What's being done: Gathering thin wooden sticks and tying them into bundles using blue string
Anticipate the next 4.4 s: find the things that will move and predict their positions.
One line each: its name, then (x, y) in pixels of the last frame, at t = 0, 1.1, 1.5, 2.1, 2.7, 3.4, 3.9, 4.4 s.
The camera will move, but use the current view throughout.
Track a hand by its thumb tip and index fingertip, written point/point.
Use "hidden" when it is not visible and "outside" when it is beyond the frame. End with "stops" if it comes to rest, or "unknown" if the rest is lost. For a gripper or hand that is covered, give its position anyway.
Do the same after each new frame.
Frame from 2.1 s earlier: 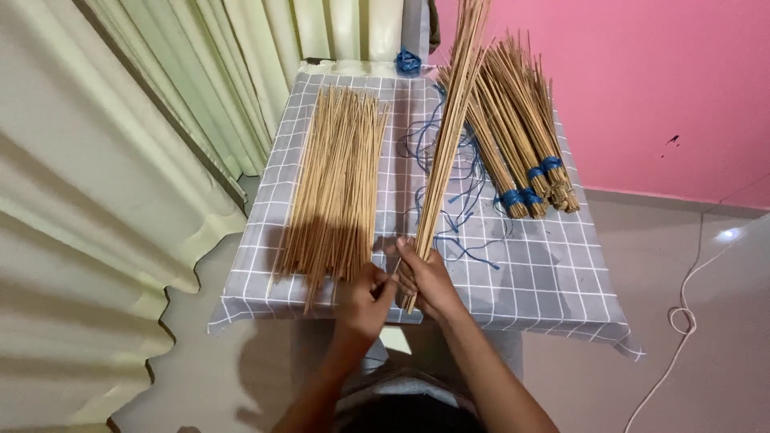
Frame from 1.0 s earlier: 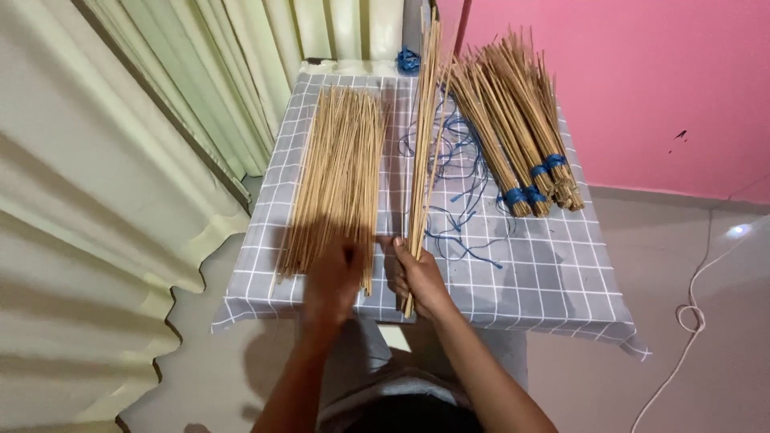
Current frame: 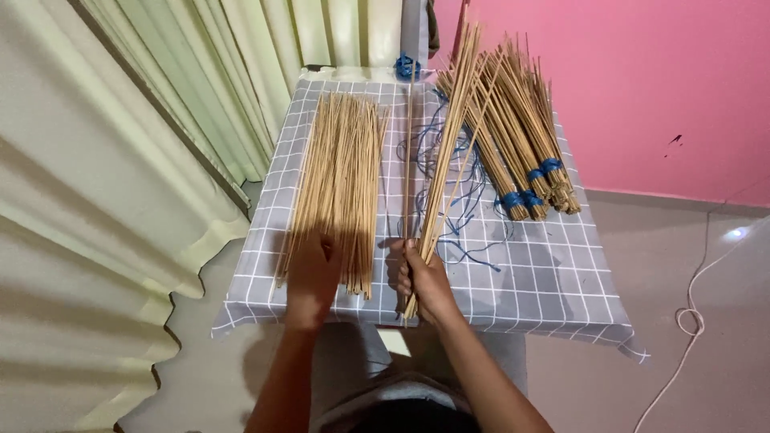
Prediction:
bunch of thin wooden sticks: (442, 166) (438, 167) (438, 166) (424, 165) (400, 157) (425, 164) (450, 163) (440, 167)
left hand: (335, 245)/(335, 252) (347, 248)/(342, 254) (338, 246)/(333, 250) (345, 250)/(343, 252) (359, 262)/(361, 262) (398, 286)/(389, 272) (375, 255)/(365, 261) (379, 282)/(371, 281)
right hand: (410, 240)/(397, 252) (409, 241)/(398, 250) (409, 243)/(396, 251) (398, 234)/(387, 246) (378, 239)/(380, 251) (403, 249)/(395, 257) (419, 246)/(410, 257) (412, 238)/(399, 247)

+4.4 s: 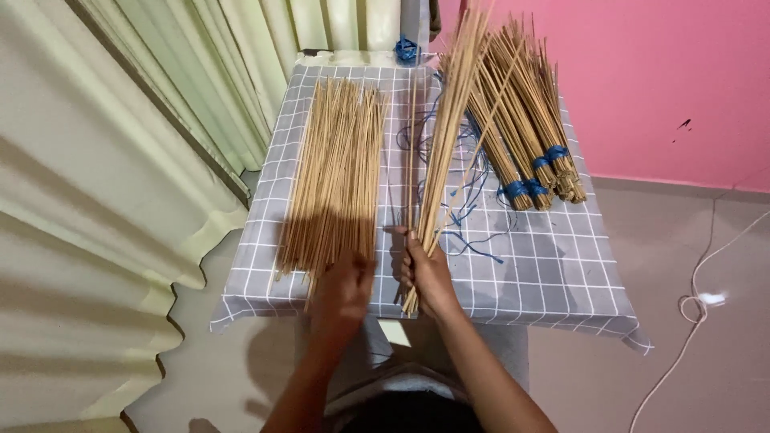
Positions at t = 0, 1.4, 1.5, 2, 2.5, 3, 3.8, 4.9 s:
bunch of thin wooden sticks: (442, 156) (441, 166) (441, 166) (441, 163) (422, 154) (443, 155) (422, 157) (429, 178)
left hand: (379, 275)/(371, 274) (336, 217)/(337, 217) (333, 214)/(333, 217) (336, 220)/(333, 228) (385, 246)/(387, 250) (341, 229)/(338, 239) (392, 252)/(389, 254) (333, 219)/(324, 231)
right hand: (413, 231)/(400, 240) (415, 234)/(409, 243) (416, 237)/(410, 244) (415, 238)/(408, 246) (397, 232)/(394, 247) (409, 236)/(406, 248) (397, 234)/(392, 248) (414, 236)/(405, 244)

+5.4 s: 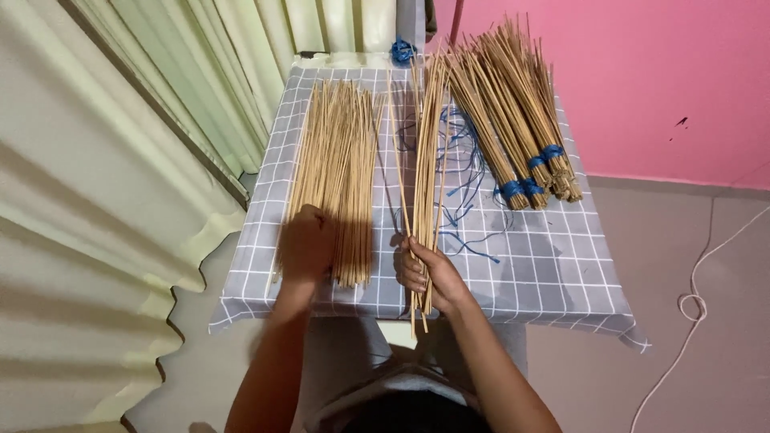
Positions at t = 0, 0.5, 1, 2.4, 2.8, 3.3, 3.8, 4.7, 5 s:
bunch of thin wooden sticks: (425, 180) (422, 173) (428, 171) (444, 170) (440, 170) (436, 170) (436, 177) (446, 178) (452, 171)
left hand: (327, 218)/(320, 225) (387, 221)/(384, 218) (388, 227)/(388, 227) (382, 244)/(389, 237) (399, 255)/(393, 240) (312, 277)/(306, 276) (307, 291)/(301, 304) (342, 272)/(348, 278) (377, 268)/(381, 275)

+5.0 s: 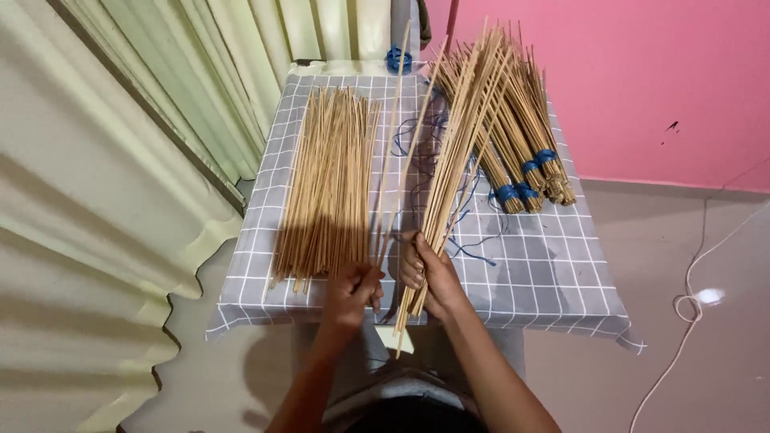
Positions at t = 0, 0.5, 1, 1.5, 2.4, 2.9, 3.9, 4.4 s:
bunch of thin wooden sticks: (449, 174) (427, 152) (441, 179) (435, 187) stops
left hand: (375, 271)/(379, 278) (395, 285)/(391, 296) (316, 235)/(315, 235) (377, 208)/(372, 207) (352, 193)/(345, 189) (340, 192)/(335, 193) (379, 200)/(376, 194) (345, 185)/(337, 180)
right hand: (422, 233)/(410, 243) (403, 232)/(407, 254) (415, 230)/(408, 238) (415, 232)/(408, 240) (415, 233)/(407, 240) (415, 231)/(408, 239) (409, 240)/(407, 247) (410, 240)/(402, 246)

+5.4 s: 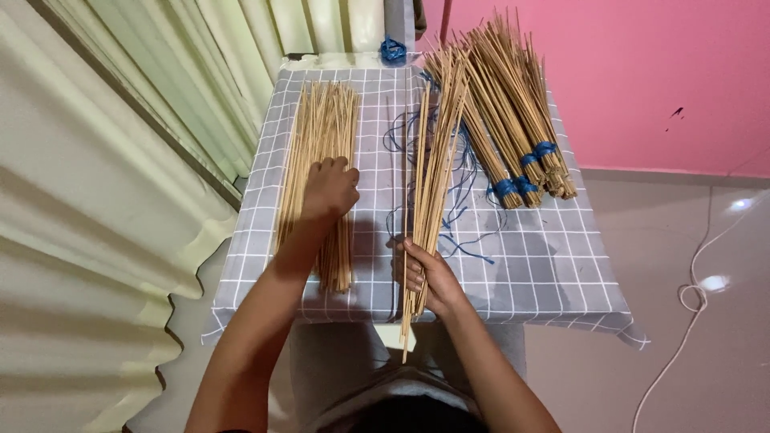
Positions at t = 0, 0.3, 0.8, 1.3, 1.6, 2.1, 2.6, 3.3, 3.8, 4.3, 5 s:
bunch of thin wooden sticks: (433, 183) (433, 183) (434, 183) (433, 183) (434, 184) (432, 184) (441, 174) (414, 110) (386, 116) stops
left hand: (353, 190)/(351, 184) (352, 194)/(344, 187) (352, 198)/(340, 184) (351, 196)/(341, 184) (343, 195)/(340, 183) (341, 196)/(340, 183) (358, 185)/(352, 170) (439, 142)/(420, 165) (411, 160)/(409, 176) (410, 158)/(403, 171) (412, 166)/(400, 193)
right hand: (409, 242)/(401, 247) (407, 242)/(399, 247) (407, 240)/(398, 246) (408, 240)/(399, 246) (407, 239)/(398, 244) (407, 240)/(398, 246) (407, 246)/(400, 252) (361, 223)/(371, 231) (360, 243)/(359, 242) (358, 242)/(358, 231) (368, 236)/(371, 244)

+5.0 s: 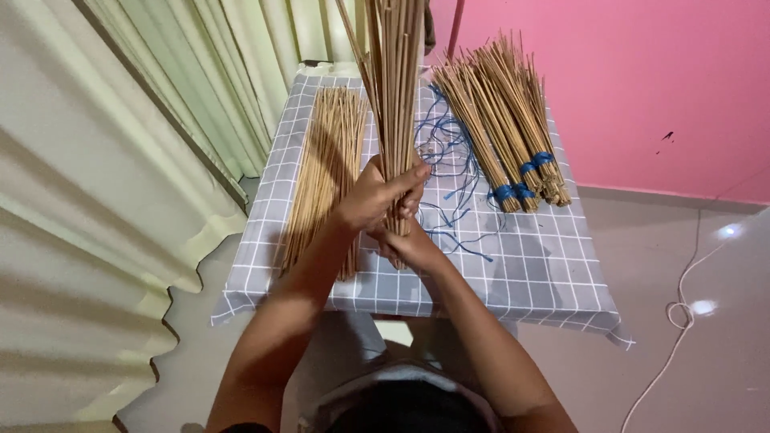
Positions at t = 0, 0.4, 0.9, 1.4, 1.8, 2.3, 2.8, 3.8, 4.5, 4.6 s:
bunch of thin wooden sticks: (398, 120) (403, 124) (405, 119) (401, 123) (407, 124) (406, 124) (316, 123) (262, 253) (254, 282) (254, 281)
left hand: (427, 161)/(414, 186) (426, 157)/(410, 182) (436, 169)/(414, 198) (424, 174)/(411, 195) (429, 180)/(420, 193) (426, 203)/(409, 218) (379, 162)/(366, 198) (386, 300)/(386, 282) (373, 284)/(367, 293) (377, 283)/(370, 295)
right hand: (377, 230)/(380, 238) (372, 230)/(376, 231) (380, 233)/(376, 221) (369, 245)/(373, 228) (373, 239)/(375, 221) (374, 243)/(372, 240) (375, 256)/(384, 271) (405, 304)/(418, 301) (443, 210)/(439, 205) (439, 192)/(437, 186)

